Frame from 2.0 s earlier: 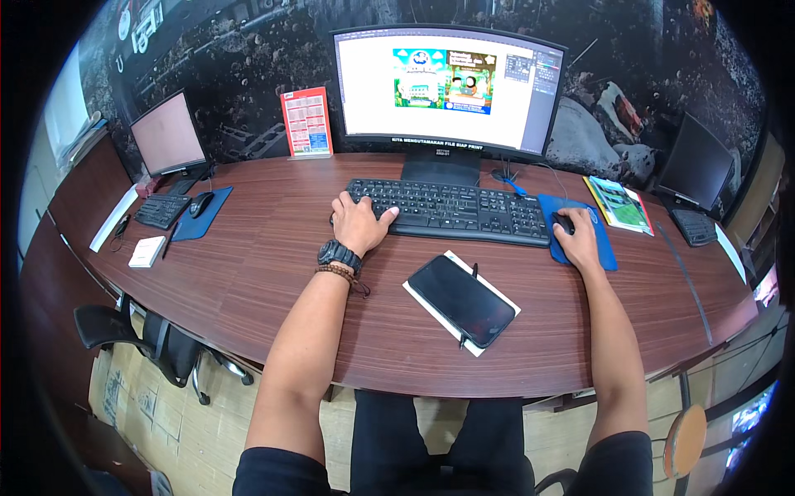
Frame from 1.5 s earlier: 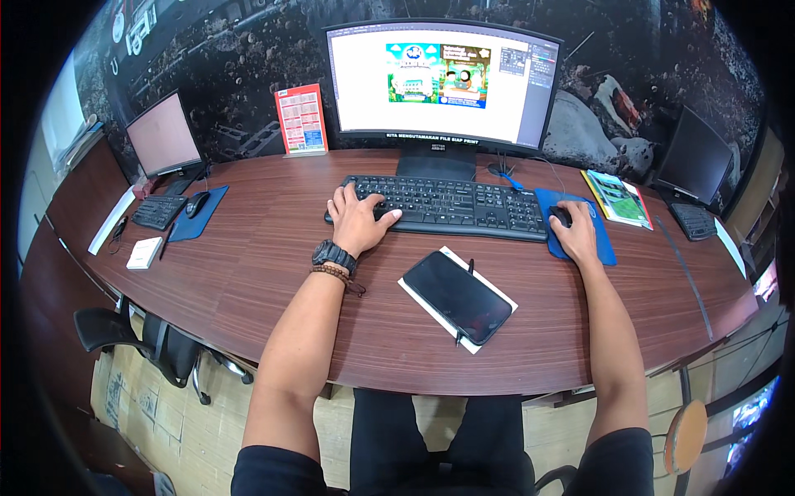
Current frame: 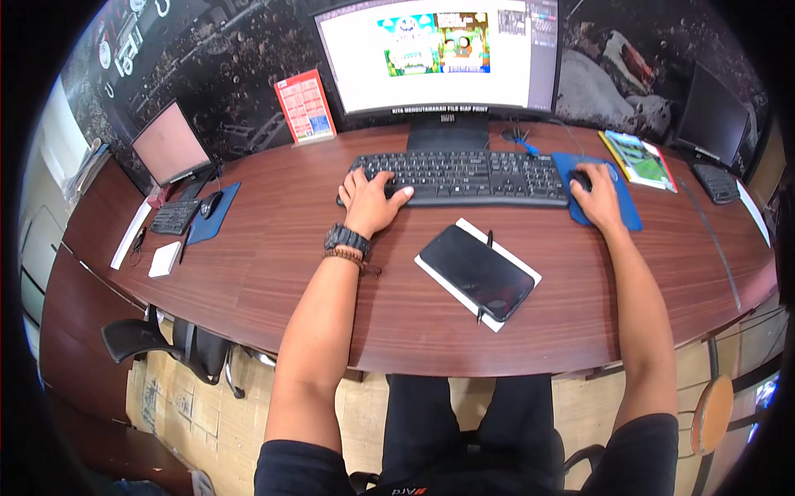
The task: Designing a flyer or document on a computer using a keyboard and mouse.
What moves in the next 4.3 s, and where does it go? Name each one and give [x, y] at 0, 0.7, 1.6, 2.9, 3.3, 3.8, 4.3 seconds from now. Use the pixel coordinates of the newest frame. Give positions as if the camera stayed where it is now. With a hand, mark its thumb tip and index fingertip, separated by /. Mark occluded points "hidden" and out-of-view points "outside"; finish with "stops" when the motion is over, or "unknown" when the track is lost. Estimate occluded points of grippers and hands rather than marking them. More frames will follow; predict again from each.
left hand: [409, 193]/[390, 177] [410, 193]/[390, 177] [411, 192]/[390, 175] [397, 187]/[373, 172] [396, 188]/[372, 172] [397, 186]/[381, 172] [401, 184]/[388, 173]

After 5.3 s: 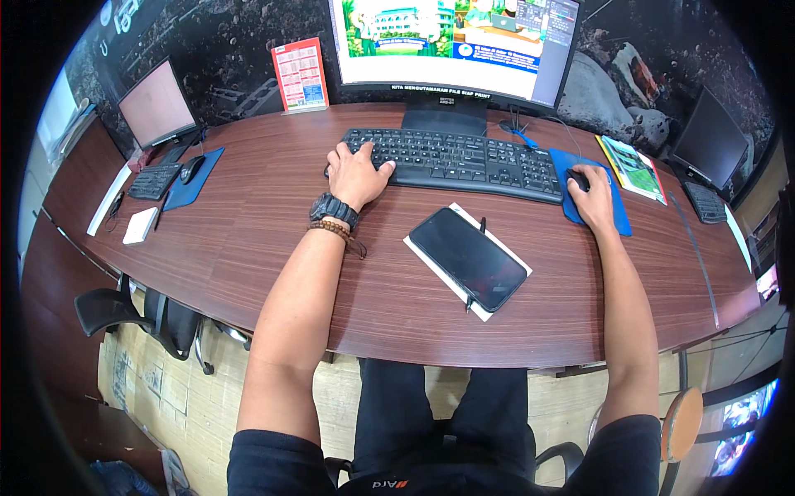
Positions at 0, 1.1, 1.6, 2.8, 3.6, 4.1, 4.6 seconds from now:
left hand: [390, 165]/[366, 145] [390, 166]/[373, 139] [390, 166]/[369, 141] [388, 166]/[418, 161] [399, 171]/[367, 142] stops

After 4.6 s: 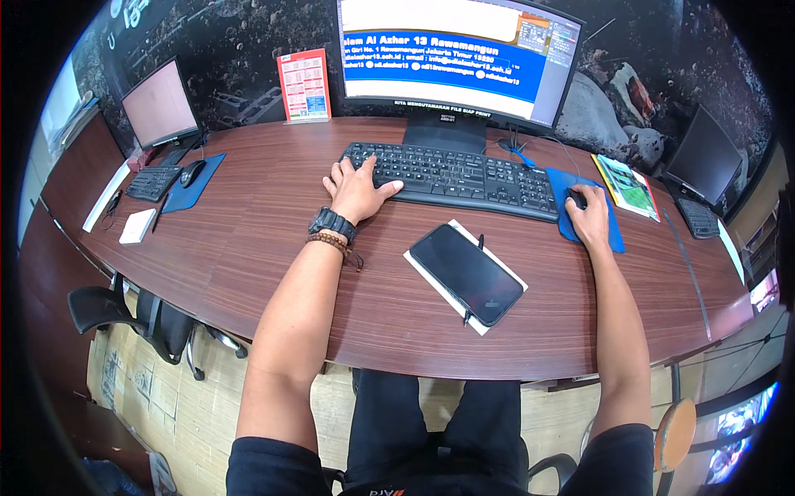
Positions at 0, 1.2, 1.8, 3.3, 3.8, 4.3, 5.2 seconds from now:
left hand: [399, 187]/[370, 158] [401, 187]/[372, 160] [399, 189]/[388, 168] [370, 183]/[389, 173] [393, 189]/[349, 166] [395, 190]/[351, 176] [395, 191]/[353, 178]

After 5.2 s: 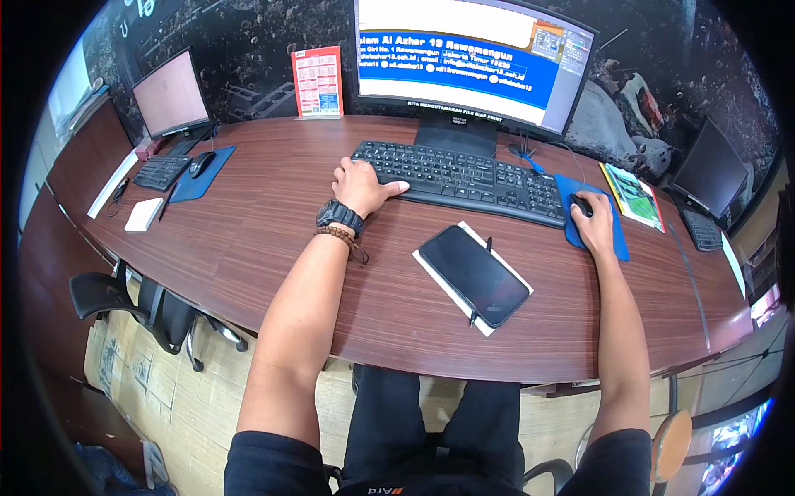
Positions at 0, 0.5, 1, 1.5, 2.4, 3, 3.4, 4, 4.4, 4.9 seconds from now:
left hand: [405, 190]/[364, 176] [435, 204]/[427, 175] [444, 206]/[432, 175] [446, 207]/[437, 179] [410, 187]/[380, 156] [425, 182]/[403, 161] [423, 180]/[396, 156] [416, 199]/[401, 164] [426, 203]/[410, 165] [413, 192]/[380, 157]

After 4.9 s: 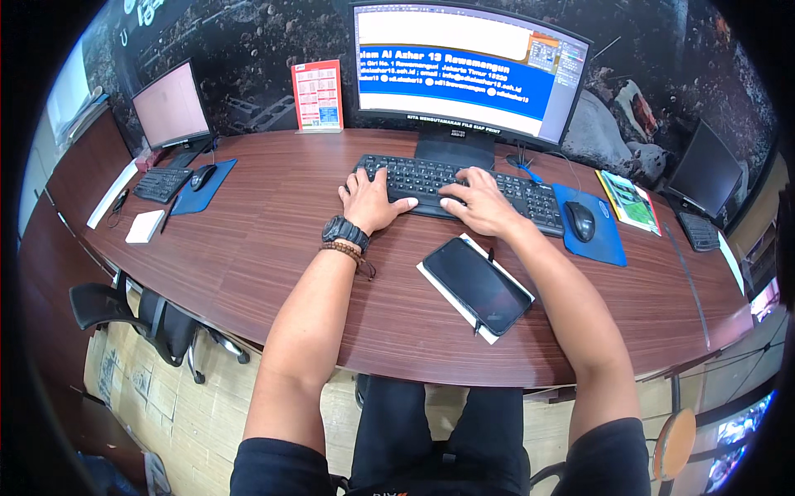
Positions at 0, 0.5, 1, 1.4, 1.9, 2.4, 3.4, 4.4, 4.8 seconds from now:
left hand: [412, 205]/[379, 170] [414, 203]/[382, 175] [412, 207]/[396, 188] [408, 205]/[393, 187] [408, 204]/[381, 167] [408, 204]/[382, 167] [411, 204]/[397, 183] unknown
right hand: [446, 204]/[446, 191] [491, 193]/[486, 191] [569, 208]/[573, 198] [570, 213]/[575, 201] [570, 214]/[574, 202] [569, 214]/[574, 202] [561, 214]/[570, 198] [569, 216]/[571, 203] [569, 216]/[571, 203]

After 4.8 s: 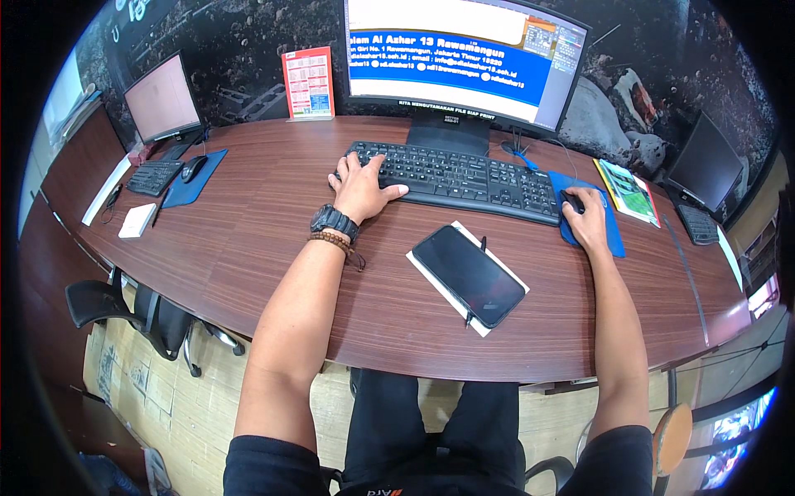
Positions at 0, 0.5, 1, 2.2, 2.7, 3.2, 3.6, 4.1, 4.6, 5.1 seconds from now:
right hand: [568, 205]/[570, 192] [544, 202]/[543, 186] [512, 210]/[505, 196] [566, 201]/[570, 190] [565, 202]/[570, 190] [566, 200]/[572, 187] [484, 193]/[481, 181] [478, 178]/[475, 171] [570, 196]/[575, 188] [564, 204]/[569, 191]

